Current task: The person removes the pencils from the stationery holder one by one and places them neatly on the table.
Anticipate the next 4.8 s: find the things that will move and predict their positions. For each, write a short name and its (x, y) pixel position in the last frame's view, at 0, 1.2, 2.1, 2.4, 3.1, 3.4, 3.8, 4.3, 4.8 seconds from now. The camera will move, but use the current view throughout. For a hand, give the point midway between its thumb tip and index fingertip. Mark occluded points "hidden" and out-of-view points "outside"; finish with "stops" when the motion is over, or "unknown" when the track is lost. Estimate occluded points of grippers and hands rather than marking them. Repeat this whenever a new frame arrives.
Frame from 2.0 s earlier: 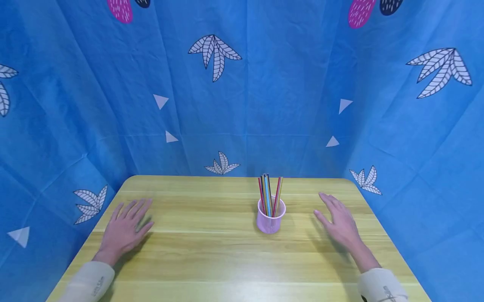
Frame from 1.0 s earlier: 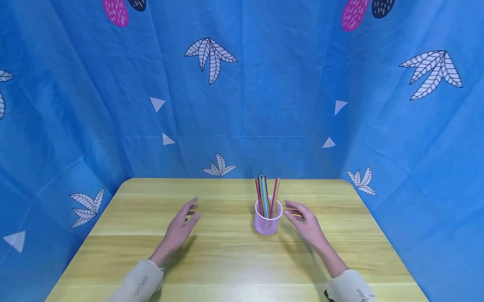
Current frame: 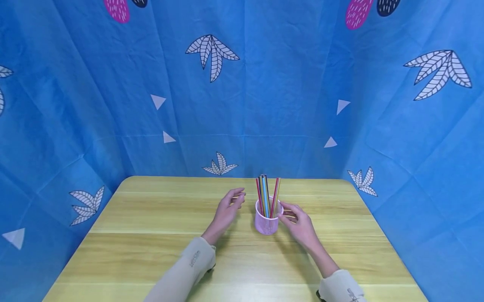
red pencil: (260, 201) (260, 201) (260, 201) (259, 199) (258, 195) (257, 193) (253, 191) (247, 187) (241, 189)
left hand: (245, 191) (261, 191) (260, 189) (259, 187) (256, 182) (255, 180) (251, 178) (244, 176) (238, 175)

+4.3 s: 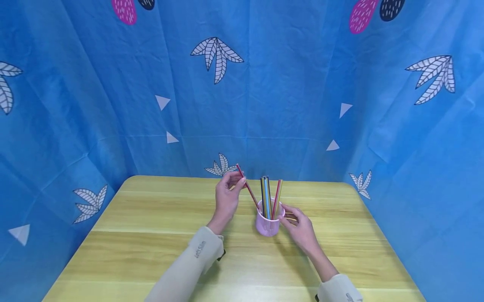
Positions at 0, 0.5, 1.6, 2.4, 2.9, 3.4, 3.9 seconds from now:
red pencil: (249, 188) (244, 189) (239, 203) (238, 217) (237, 220) (238, 222) (240, 224)
left hand: (246, 176) (240, 176) (238, 187) (238, 198) (238, 202) (240, 204) (241, 205)

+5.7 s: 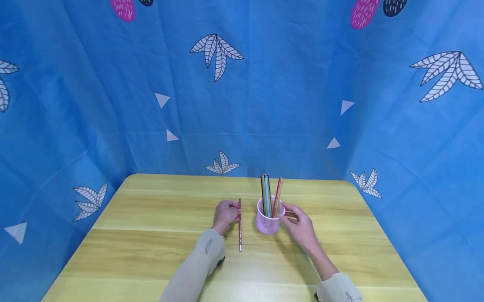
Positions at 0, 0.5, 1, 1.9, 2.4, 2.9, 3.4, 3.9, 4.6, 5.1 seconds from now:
red pencil: (240, 225) (239, 224) (237, 228) (235, 233) stops
left hand: (242, 208) (242, 210) (242, 210) (246, 203) (257, 193) (264, 192) (265, 193) (263, 191) (259, 186) (256, 184)

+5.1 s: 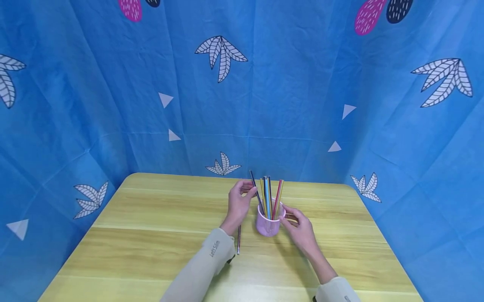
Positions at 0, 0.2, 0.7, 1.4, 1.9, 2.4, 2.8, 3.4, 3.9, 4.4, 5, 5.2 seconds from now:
dark blue pencil: (258, 195) (256, 193) (252, 189) (242, 186) (235, 190) (231, 195) (231, 201) (230, 209) (232, 218) (233, 221) stops
left hand: (257, 186) (255, 184) (249, 181) (239, 179) (233, 181) (231, 184) (231, 189) (231, 196) (234, 203) (235, 207) (237, 210) (237, 210)

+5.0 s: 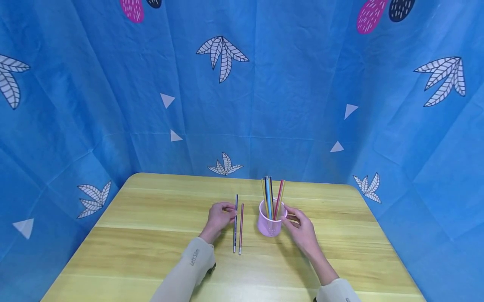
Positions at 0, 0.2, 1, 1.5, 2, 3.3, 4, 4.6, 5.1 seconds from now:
left hand: (239, 210) (239, 210) (241, 212) (242, 214) (242, 215) (242, 216) (242, 215) (243, 211) (254, 199)

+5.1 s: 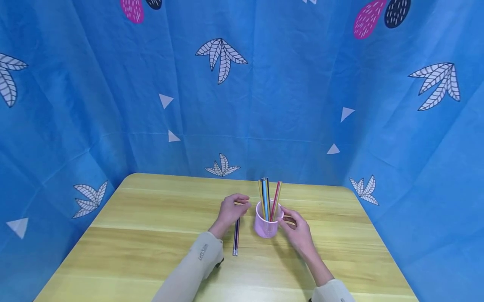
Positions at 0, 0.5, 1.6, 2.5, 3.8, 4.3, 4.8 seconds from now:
yellow pencil: (262, 203) (262, 203) (261, 203) (257, 198) (250, 192) (243, 191) (230, 197)
left hand: (251, 201) (261, 198) (263, 197) (258, 191) (246, 182) (239, 181) (228, 186)

